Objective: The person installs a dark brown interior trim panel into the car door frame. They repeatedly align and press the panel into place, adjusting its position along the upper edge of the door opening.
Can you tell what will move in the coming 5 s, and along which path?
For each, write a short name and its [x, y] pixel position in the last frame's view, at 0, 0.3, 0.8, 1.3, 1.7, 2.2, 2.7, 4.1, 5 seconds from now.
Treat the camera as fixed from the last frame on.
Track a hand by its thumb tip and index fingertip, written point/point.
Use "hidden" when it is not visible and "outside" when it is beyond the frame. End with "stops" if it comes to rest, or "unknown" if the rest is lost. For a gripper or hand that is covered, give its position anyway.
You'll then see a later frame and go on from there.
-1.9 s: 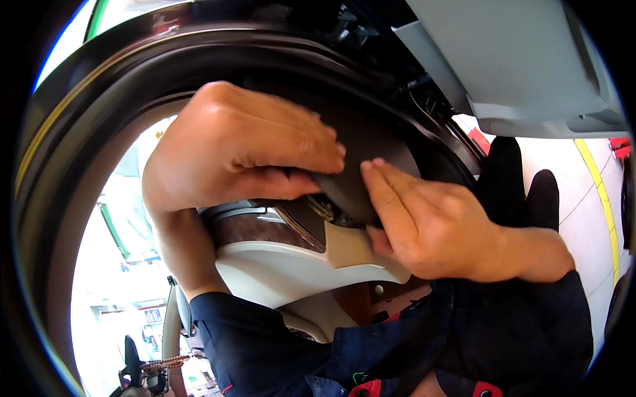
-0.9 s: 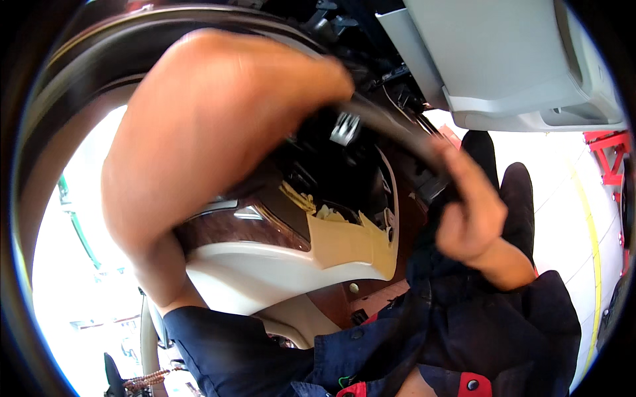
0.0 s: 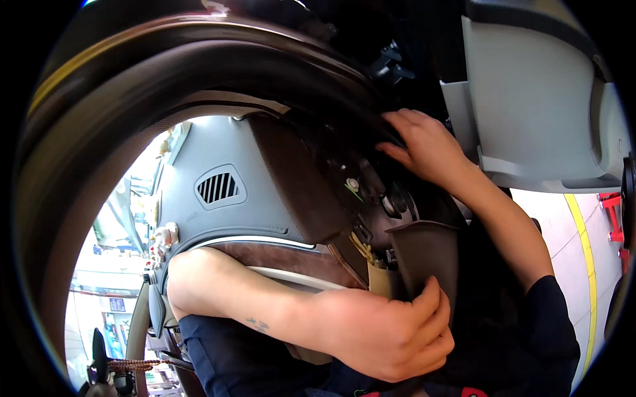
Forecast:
left hand: [417, 347]/[424, 325] [416, 349]/[431, 319] [416, 349]/[431, 320] [413, 350]/[427, 314] [417, 350]/[430, 319] [422, 357]/[436, 325] [430, 353]/[441, 326] [420, 353]/[426, 329] [424, 355]/[436, 329]
right hand: [386, 148]/[385, 117] [425, 180]/[427, 161] [418, 184]/[429, 176] [408, 176]/[421, 169] [382, 155]/[400, 151] [370, 154]/[391, 145] [353, 126]/[358, 124] [310, 91]/[307, 59] [266, 46]/[264, 27]

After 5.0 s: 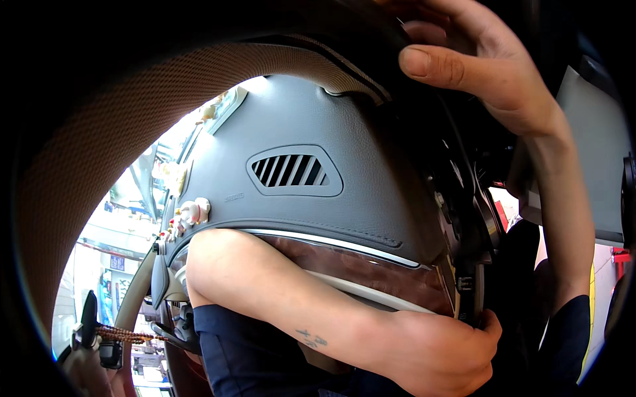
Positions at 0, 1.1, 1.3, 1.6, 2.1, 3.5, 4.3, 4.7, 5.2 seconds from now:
right hand: [412, 20]/[385, 1] [467, 43]/outside [415, 41]/outside [454, 40]/outside [443, 30]/outside [421, 43]/[465, 35] [407, 95]/[414, 88] [416, 112]/[417, 96] [430, 144]/[430, 112]

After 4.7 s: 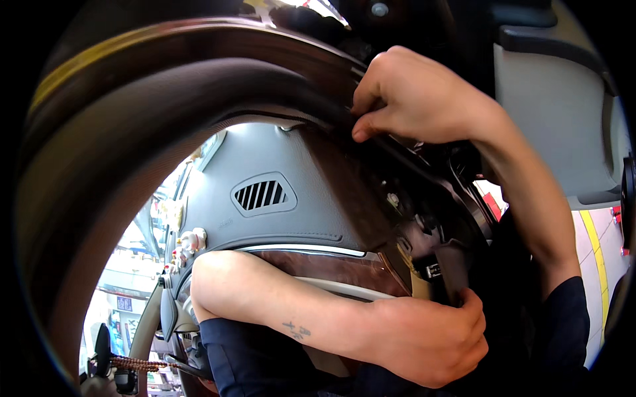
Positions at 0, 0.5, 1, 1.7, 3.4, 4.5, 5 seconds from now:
dark brown trim panel: [453, 271] [453, 274] [452, 273] [448, 280] [449, 276] [499, 282] [446, 192]
left hand: [448, 356]/[462, 331] [442, 358]/[457, 331] [432, 352]/[449, 325] [432, 348]/[451, 327] [441, 356]/[457, 325] [472, 309]/[485, 317] [448, 212]/[453, 181]
right hand: [365, 129]/[365, 114] [389, 153]/[386, 124] [396, 159]/[397, 133] [431, 193]/[436, 183] [395, 160]/[399, 159] [537, 336]/[517, 239] [489, 279]/[494, 225]

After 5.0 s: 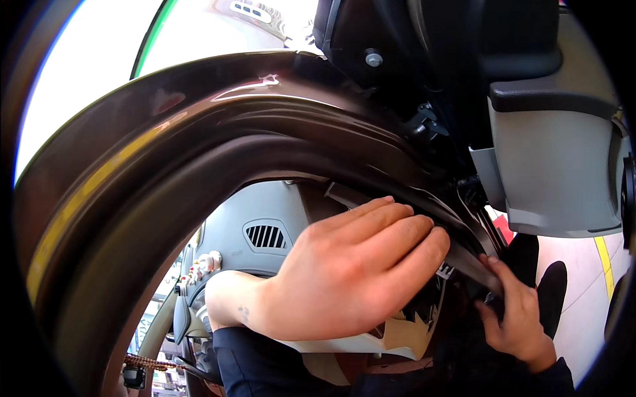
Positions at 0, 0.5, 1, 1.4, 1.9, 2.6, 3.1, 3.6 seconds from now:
dark brown trim panel: [437, 236] [432, 215] [412, 241] [403, 246] [403, 246] [420, 266] [417, 270] [409, 277]
left hand: [426, 264]/[433, 236] outside/[338, 291] [306, 391]/[350, 292] [314, 381]/[370, 276] [260, 317]/[341, 232] [374, 259]/[393, 249] [379, 270]/[397, 233] [384, 299]/[395, 260]
right hand: [480, 313]/[485, 265] [514, 271]/[505, 225] [460, 311]/[460, 270] [438, 318]/[440, 285] [456, 306]/[449, 279] [440, 328]/[452, 276] [446, 274]/[450, 236] [435, 276]/[443, 244]

